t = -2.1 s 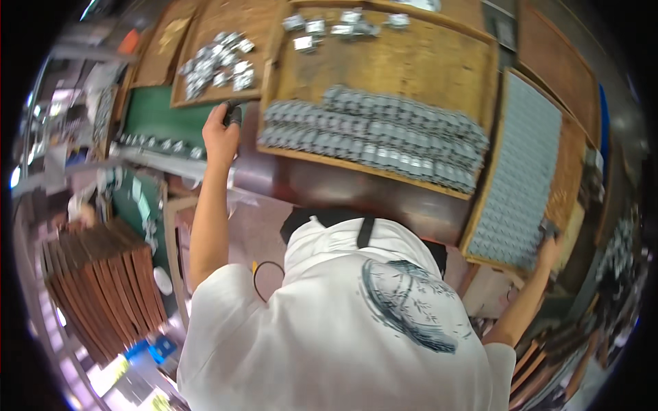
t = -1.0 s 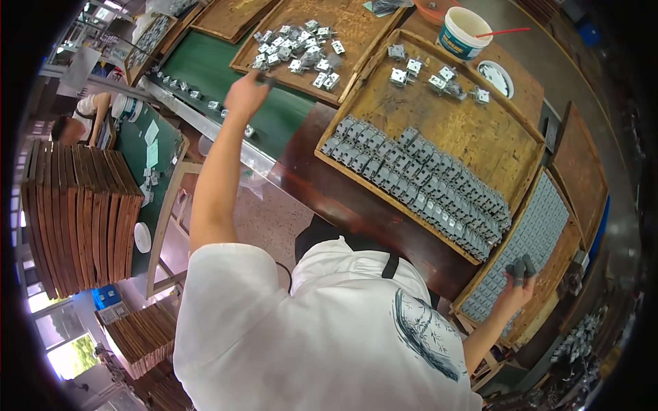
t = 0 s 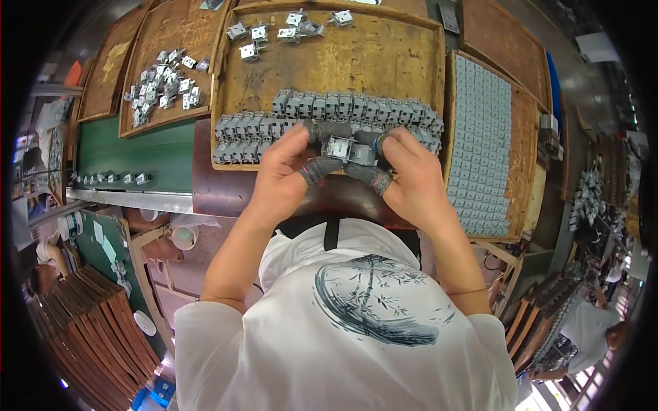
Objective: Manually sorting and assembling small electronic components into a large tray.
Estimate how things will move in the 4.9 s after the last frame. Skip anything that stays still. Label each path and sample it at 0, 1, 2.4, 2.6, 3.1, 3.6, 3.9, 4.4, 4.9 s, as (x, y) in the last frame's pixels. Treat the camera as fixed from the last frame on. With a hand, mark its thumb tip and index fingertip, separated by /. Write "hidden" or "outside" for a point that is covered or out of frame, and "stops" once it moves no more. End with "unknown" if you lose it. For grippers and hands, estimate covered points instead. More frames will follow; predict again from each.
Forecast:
metal switch component: (338, 149) (362, 160) hidden hidden hidden hidden hidden hidden hidden
metal switch component: (248, 51) (248, 51) (245, 51) (261, 53) (332, 127) (366, 153) (365, 158) (354, 161) (262, 92)
gray plastic cover: hidden hidden (500, 170) (469, 154) (383, 139) (382, 156) (371, 164) hidden hidden
left hand: (336, 161)/(342, 132) (352, 168)/(368, 129) (255, 62)/(237, 54) (261, 63)/(247, 50) (334, 138)/(332, 112) (364, 172)/(372, 138) (354, 179)/(367, 130) (338, 172)/(351, 134) (238, 102)/(253, 85)
right hand: (371, 166)/(381, 150) (386, 178)/(389, 163) (501, 167)/(503, 161) (465, 149)/(469, 140) (379, 151)/(390, 129) (386, 168)/(394, 157) (367, 178)/(381, 164) (355, 187)/(366, 173) (486, 181)/(482, 178)

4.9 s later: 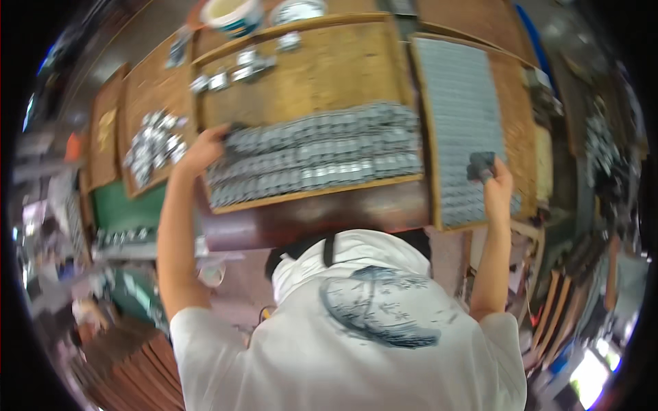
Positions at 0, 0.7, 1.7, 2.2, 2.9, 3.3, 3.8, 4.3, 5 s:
metal switch component: (159, 240) (159, 240) (222, 198) (313, 192) (313, 172) (305, 185) (211, 142) (203, 138) hidden
gray plastic cover: hidden (520, 185) (338, 179) (351, 181) (329, 173) (319, 187) hidden hidden hidden
metal switch component: (145, 245) (145, 245) (145, 245) (145, 245) (145, 245) (145, 245) (145, 245) (152, 241) (159, 237)
gray plastic cover: hidden hidden hidden hidden hidden hidden hidden (511, 195) (528, 175)
left hand: (215, 151)/(225, 130) (233, 140)/(226, 117) (228, 209)/(217, 183) (313, 203)/(310, 173) (321, 195)/(310, 154) (323, 207)/(305, 161) (208, 154)/(206, 128) (198, 146)/(203, 126) (174, 224)/(165, 218)
right hand: (474, 158)/(470, 155) (515, 183)/(522, 175) (339, 188)/(334, 167) (361, 191)/(363, 176) (334, 186)/(338, 171) (306, 207)/(306, 171) (446, 159)/(443, 150) (516, 198)/(520, 193) (525, 169)/(527, 164)

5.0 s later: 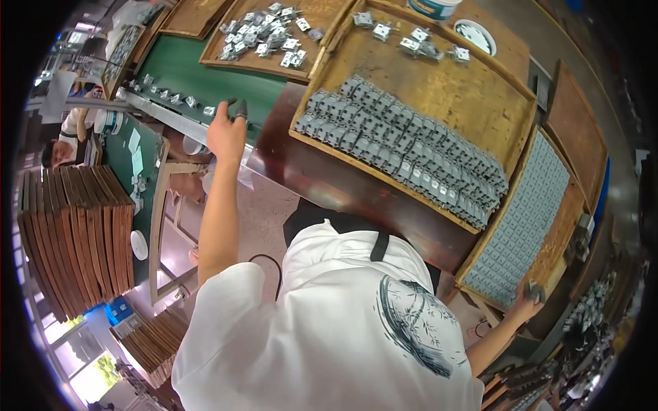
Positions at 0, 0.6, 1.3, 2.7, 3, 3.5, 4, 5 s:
metal switch component: (232, 112) (328, 122) (454, 182) (342, 71) hidden hidden hidden hidden
gray plastic cover: (533, 293) (470, 189) (444, 189) hidden hidden hidden hidden hidden
metal switch component: (209, 111) (209, 111) (209, 111) (209, 111) (215, 112) (225, 113) (348, 137) (436, 187)
gray plastic cover: hidden hidden hidden (506, 296) (507, 295) (534, 272) (457, 192) (442, 198)
left hand: (242, 113)/(235, 100) (325, 136)/(325, 114) (418, 207)/(442, 170) (309, 67)/(327, 62) (297, 71)/(320, 54) (227, 111)/(221, 108) (333, 137)/(340, 121) (423, 205)/(450, 165)
right hand: (535, 287)/(537, 284) (463, 198)/(473, 176) (440, 200)/(451, 190) (508, 300)/(512, 297) (509, 300)/(514, 295) (534, 273)/(537, 264) (454, 199)/(463, 181) (434, 204)/(453, 198)

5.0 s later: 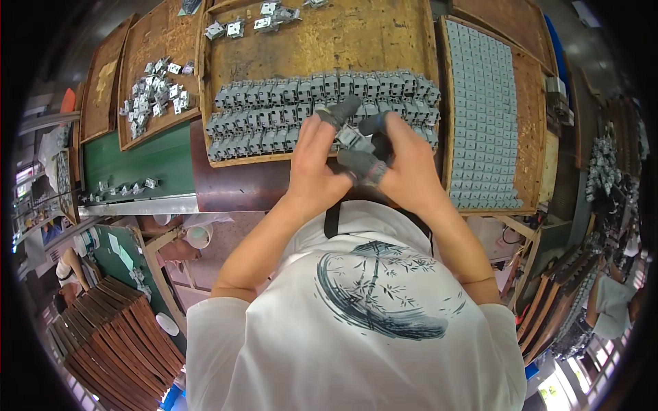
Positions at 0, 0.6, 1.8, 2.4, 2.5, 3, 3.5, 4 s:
metal switch component: (349, 137) (234, 114) hidden hidden hidden hidden hidden hidden
metal switch component: (151, 183) (151, 183) (151, 183) (151, 183) (137, 195) (157, 164) (306, 141) (379, 134)
gray plastic cover: hidden hidden (516, 208) (513, 164) (493, 143) (409, 122) (347, 142) (396, 135)
left hand: (349, 161)/(347, 109) (254, 121)/(239, 83) (183, 124)/(186, 92) (159, 179)/(151, 175) (162, 180)/(154, 181) (193, 156)/(189, 143) (315, 158)/(317, 125) (373, 152)/(368, 134)
right hand: (355, 154)/(374, 137) (371, 151)/(378, 135) (516, 204)/(524, 202) (515, 158)/(512, 147) (491, 138)/(489, 127) (406, 125)/(407, 105) (358, 156)/(360, 133) (396, 146)/(401, 131)

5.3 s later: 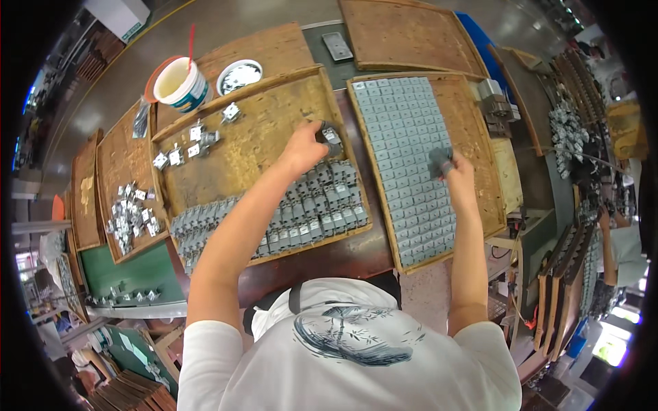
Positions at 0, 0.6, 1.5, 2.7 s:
metal switch component: (330, 135) (345, 147) stops
metal switch component: (193, 151) (193, 151) (200, 171) (287, 250)
gray plastic cover: hidden (440, 87) (390, 142) (308, 239)
left hand: (327, 146)/(328, 131) (326, 162)/(324, 130) (200, 174)/(198, 157) (279, 260)/(274, 245)
right hand: (437, 154)/(431, 155) (432, 84)/(441, 83) (384, 139)/(381, 131) (303, 245)/(297, 228)

